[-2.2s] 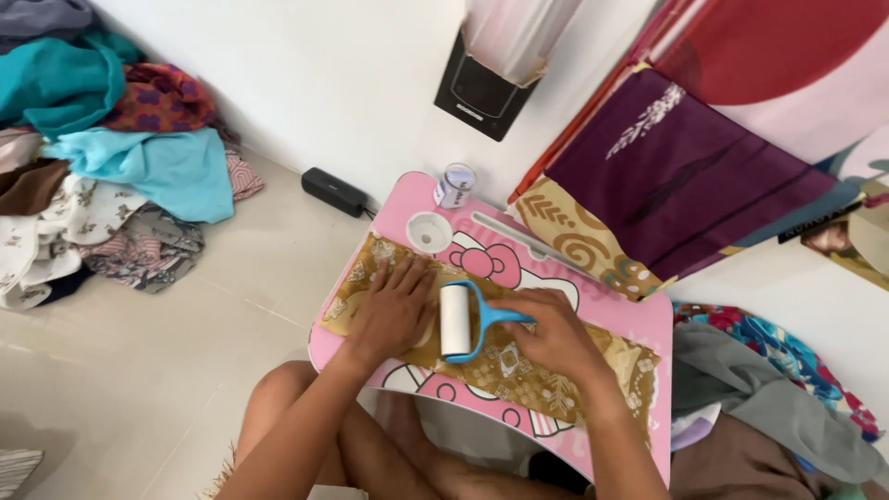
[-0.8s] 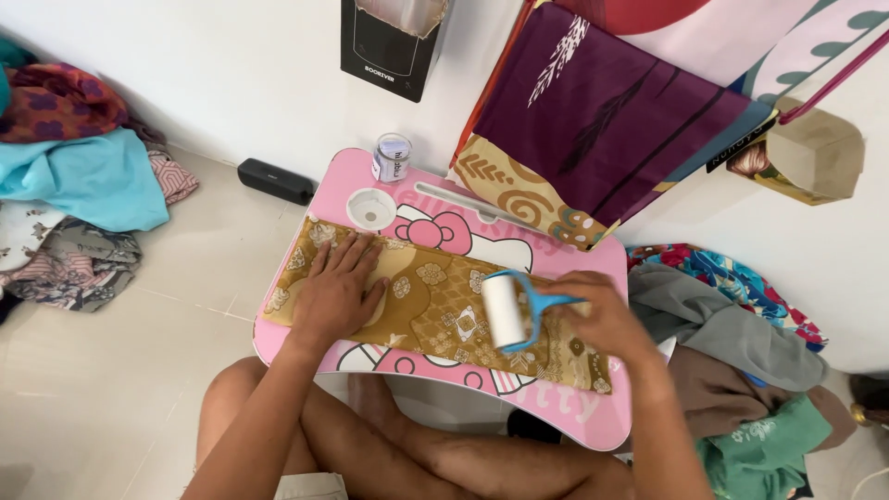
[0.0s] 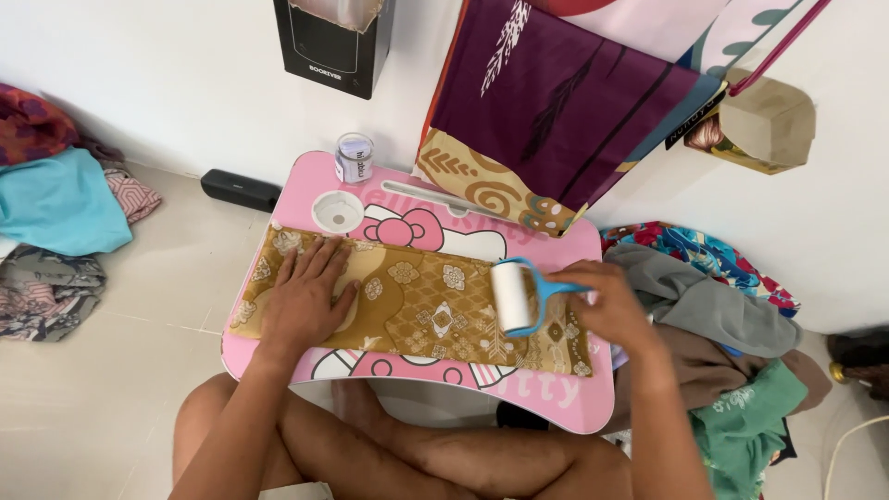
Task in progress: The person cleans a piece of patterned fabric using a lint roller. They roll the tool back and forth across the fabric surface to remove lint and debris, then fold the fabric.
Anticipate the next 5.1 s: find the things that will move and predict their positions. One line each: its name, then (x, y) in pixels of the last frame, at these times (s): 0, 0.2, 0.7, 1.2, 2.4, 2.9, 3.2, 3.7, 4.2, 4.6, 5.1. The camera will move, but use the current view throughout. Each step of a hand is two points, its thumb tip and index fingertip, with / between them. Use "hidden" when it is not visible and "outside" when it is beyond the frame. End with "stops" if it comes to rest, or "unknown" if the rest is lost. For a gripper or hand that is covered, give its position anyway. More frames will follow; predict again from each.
blue lint roller with white roll: (531, 294) (483, 339) (575, 318) (573, 295) (540, 336) (496, 267) (460, 305) (438, 274) (397, 249) (355, 244) (412, 279)
left hand: (358, 286)/(349, 252) (358, 286)/(348, 252) (358, 287)/(348, 253) (359, 285)/(348, 252) (353, 286)/(343, 247) (355, 290)/(345, 254) (356, 289)/(345, 255) (352, 282)/(339, 253) (311, 260)/(312, 239) (248, 248)/(268, 228) (275, 240)/(292, 236)
right hand: (560, 298)/(542, 284) (518, 333)/(499, 323) (603, 329)/(590, 310) (600, 300)/(583, 283) (552, 365)/(555, 335) (503, 294)/(505, 275) (470, 332)/(473, 308) (445, 306)/(446, 279) (406, 279)/(406, 255) (370, 276)/(367, 251) (444, 276)/(424, 271)

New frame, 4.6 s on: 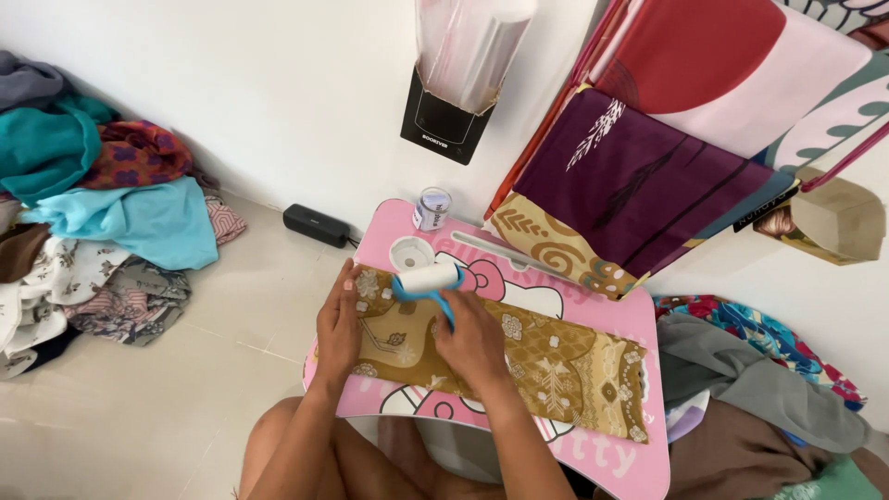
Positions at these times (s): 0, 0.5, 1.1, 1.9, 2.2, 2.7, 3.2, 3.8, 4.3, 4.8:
blue lint roller with white roll: (432, 287) (486, 327) (531, 374) (647, 404) (611, 362) (586, 401) (556, 322) (507, 336) (463, 362) (446, 298)
left hand: (348, 283)/(361, 266) (368, 278)/(376, 274) (381, 289)/(383, 280) (398, 298)/(390, 283) (401, 301)/(390, 284) (402, 300)/(391, 283) (402, 299)/(388, 286) (382, 317)/(364, 287) (382, 315)/(363, 285) (371, 307)/(354, 280)
right hand: (442, 319)/(441, 295) (515, 327)/(498, 321) (566, 367)/(549, 365) (666, 441)/(664, 411) (623, 394)/(622, 370) (597, 438)/(601, 406) (560, 349)/(562, 334) (515, 365)/(514, 344) (473, 389)/(474, 363) (449, 326)/(452, 308)

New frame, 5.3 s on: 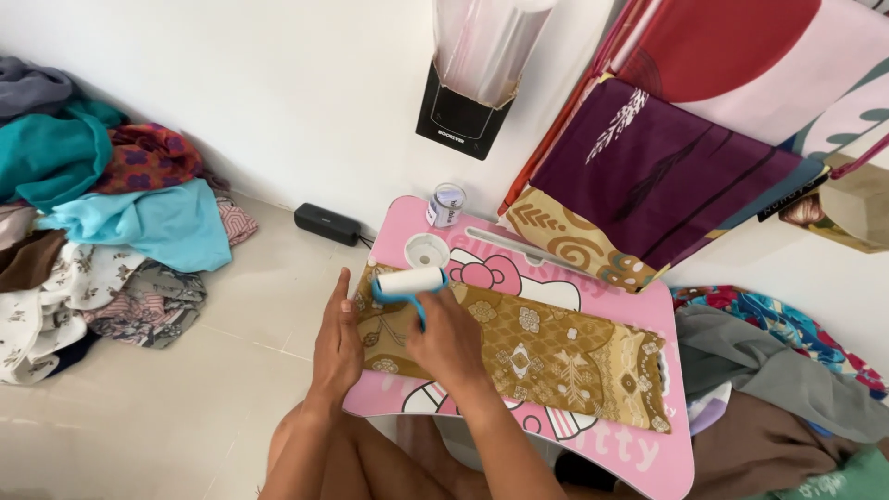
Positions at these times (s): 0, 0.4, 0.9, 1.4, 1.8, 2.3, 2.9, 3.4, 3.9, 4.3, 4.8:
blue lint roller with white roll: (411, 290) (392, 338) (390, 290) (384, 348) (441, 355) (639, 386) (596, 397) (672, 394) outside (876, 232) (875, 240)
left hand: (341, 300)/(344, 269) (317, 329)/(300, 295) (329, 357)/(311, 325) (285, 350)/(302, 327) (400, 361)/(388, 314) (417, 361)/(392, 315) (412, 361)/(392, 312) (406, 357)/(386, 306) (423, 286)/(408, 246) (396, 354)/(384, 305) (402, 292)/(405, 268)
right hand: (418, 320)/(419, 300) (401, 362)/(401, 344) (416, 313)/(405, 293) (418, 357)/(400, 349) (471, 362)/(458, 356) (674, 395)/(657, 391) (636, 404)/(619, 397) (724, 414)/(709, 396) outside (881, 270)/outside (645, 349)/(642, 327)

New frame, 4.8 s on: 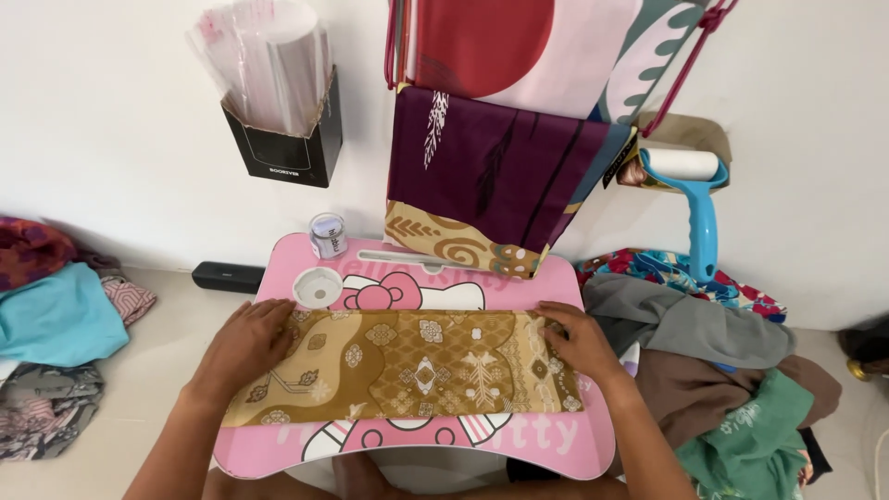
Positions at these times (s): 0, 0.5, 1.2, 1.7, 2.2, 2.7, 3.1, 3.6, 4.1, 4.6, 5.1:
blue lint roller with white roll: (692, 183) (692, 183) (692, 183) (692, 183) (692, 183) (692, 183) (692, 183) (692, 183) (692, 183) (720, 170) (449, 398)
mustard patterned fabric: (406, 364) (402, 366) (403, 366) (399, 283) (406, 351) stops
left hand: (291, 331)/(293, 306) (268, 324)/(268, 318) (262, 323)/(264, 318) (218, 279)/(219, 269) (236, 403)/(244, 389) (314, 426)/(307, 394) (438, 454)/(430, 396) (441, 452)/(429, 392) (463, 376)/(456, 330) (442, 374)/(434, 329) (405, 386)/(394, 348)
right hand: (543, 330)/(535, 309) (542, 315)/(543, 313) (538, 322)/(537, 316) (585, 298)/(590, 292) (568, 404)/(565, 401) (565, 417)/(556, 392) (434, 438)/(437, 394) (549, 430)/(562, 390) (702, 250)/(754, 233) (712, 213)/(735, 197) (489, 403)/(471, 386)

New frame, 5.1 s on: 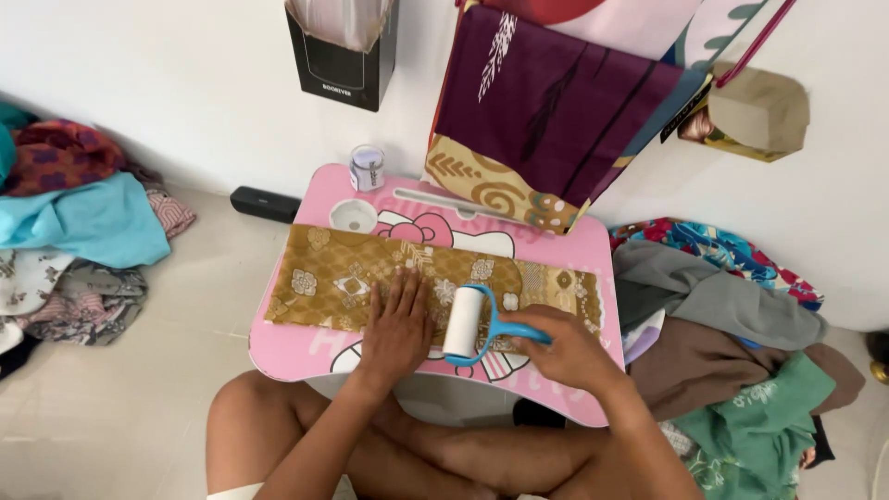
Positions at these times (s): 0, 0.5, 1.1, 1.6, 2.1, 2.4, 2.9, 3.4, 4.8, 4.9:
blue lint roller with white roll: (482, 325) (575, 343) (504, 330) (602, 326) (415, 328) (330, 308) (377, 309) (281, 300) (330, 294) (319, 285)
left hand: (434, 316)/(426, 280) (437, 316)/(426, 279) (438, 316)/(426, 279) (477, 361)/(465, 311) (496, 398)/(486, 350) (484, 379)/(494, 355) (488, 381)/(490, 350) (491, 375)/(494, 336) (299, 353)/(291, 322) (287, 354)/(293, 321)
right hand: (518, 337)/(503, 319) (609, 361)/(595, 345) (536, 339)/(522, 327) (631, 357)/(626, 333) (455, 341)/(437, 325) (370, 317)/(353, 302) (416, 322)/(399, 301) (327, 310)/(306, 294) (368, 307)/(353, 286) (361, 300)/(345, 281)

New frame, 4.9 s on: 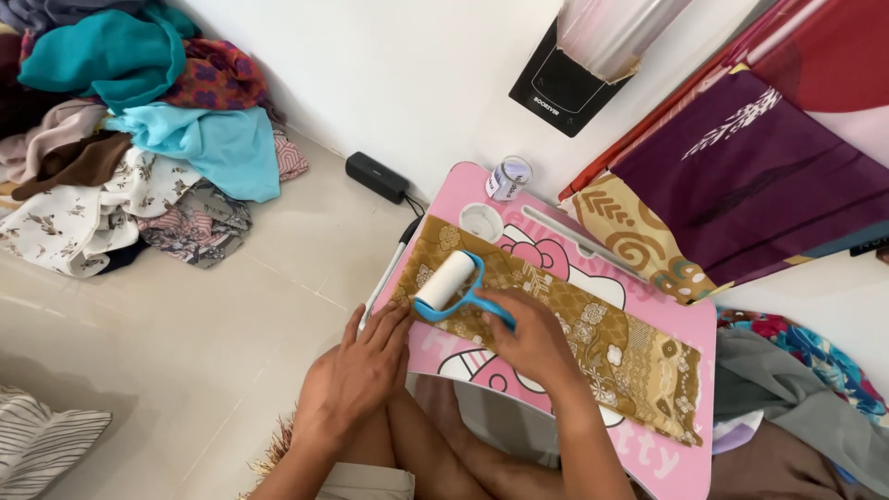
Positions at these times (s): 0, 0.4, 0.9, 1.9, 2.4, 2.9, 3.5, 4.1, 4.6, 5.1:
blue lint roller with white roll: (460, 290) (551, 331) (479, 332) (549, 271) (568, 296) (579, 322) (643, 385) (629, 390) (602, 321) (701, 370)
left hand: (398, 343)/(412, 313) (409, 339)/(413, 319) (414, 336)/(412, 319) (490, 353)/(488, 324) (478, 282)/(473, 249) stops
right hand: (491, 316)/(476, 291) (582, 349)/(566, 330) (516, 350)/(500, 335) (560, 300)/(559, 274) (602, 311)/(585, 297) (614, 343)/(599, 326) (672, 401)/(658, 389) (663, 410)/(649, 394) (635, 340)/(623, 325) (726, 390)/(720, 372)

